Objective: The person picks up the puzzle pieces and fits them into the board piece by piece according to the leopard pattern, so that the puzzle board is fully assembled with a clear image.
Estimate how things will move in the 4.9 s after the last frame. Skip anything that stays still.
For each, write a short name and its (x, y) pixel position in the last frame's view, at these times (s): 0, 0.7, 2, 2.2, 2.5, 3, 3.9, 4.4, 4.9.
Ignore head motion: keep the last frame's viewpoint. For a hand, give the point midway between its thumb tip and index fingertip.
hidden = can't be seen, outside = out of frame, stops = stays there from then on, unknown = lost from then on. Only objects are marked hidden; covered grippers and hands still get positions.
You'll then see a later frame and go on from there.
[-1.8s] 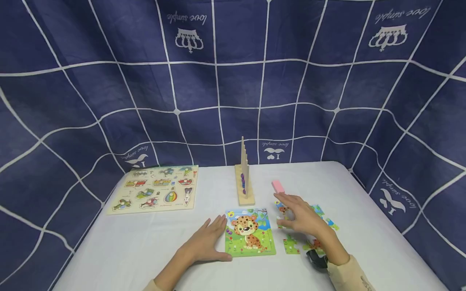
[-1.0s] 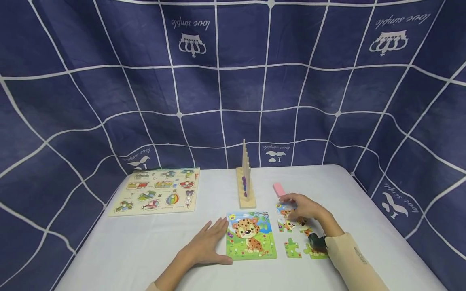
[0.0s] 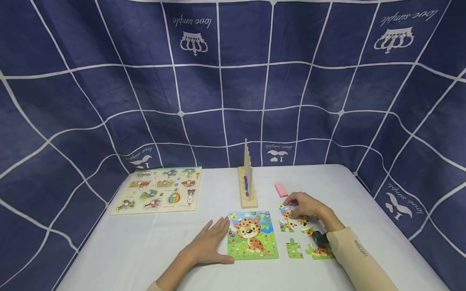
blue corner puzzle piece with yellow butterfly: (285, 210) (284, 209) (265, 216) (257, 217) (248, 217) (238, 219) stops
right hand: (286, 214) (284, 212) (264, 218) (256, 220) (247, 222) (238, 225) (236, 225) stops

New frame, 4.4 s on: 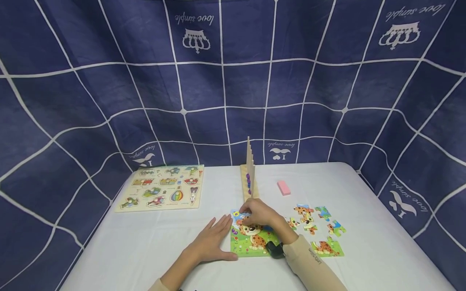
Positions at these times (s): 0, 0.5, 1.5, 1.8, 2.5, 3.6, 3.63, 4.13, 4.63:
right hand: (239, 222) (237, 222) (236, 220) (244, 219) (273, 218) (306, 216) stops

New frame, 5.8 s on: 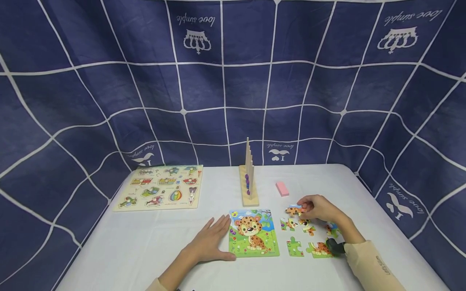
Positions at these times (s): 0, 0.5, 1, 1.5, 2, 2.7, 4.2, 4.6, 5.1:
puzzle piece with orange leopard forehead: (295, 211) (284, 213) (266, 214) (254, 217) (250, 218) stops
right hand: (298, 215) (287, 217) (269, 217) (255, 219) (251, 222) stops

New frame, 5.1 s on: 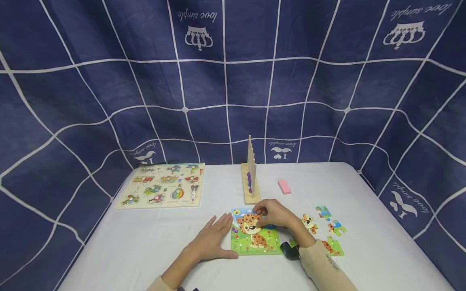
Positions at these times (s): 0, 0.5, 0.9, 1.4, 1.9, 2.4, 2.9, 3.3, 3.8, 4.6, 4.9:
right hand: (252, 223) (259, 222) (275, 222) (298, 220) (316, 217) (324, 217) (325, 219) (325, 220) (324, 218) (320, 218) (316, 218)

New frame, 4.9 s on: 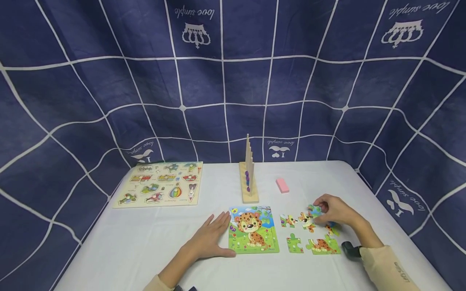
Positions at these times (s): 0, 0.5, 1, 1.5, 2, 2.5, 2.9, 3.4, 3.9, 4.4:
blue corner puzzle piece with green leaves: (315, 211) (305, 210) (284, 211) (269, 212) (265, 214) stops
right hand: (314, 217) (303, 216) (282, 216) (267, 218) (261, 220) stops

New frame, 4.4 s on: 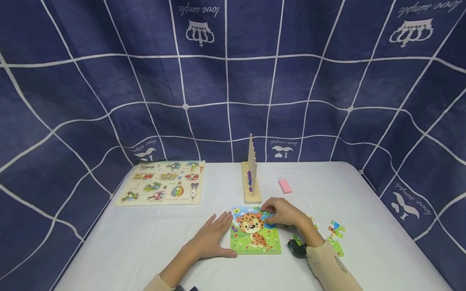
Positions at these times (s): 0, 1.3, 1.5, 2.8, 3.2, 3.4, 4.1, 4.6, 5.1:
right hand: (261, 220) (274, 216) (282, 219) (292, 230) (292, 229) (292, 227) stops

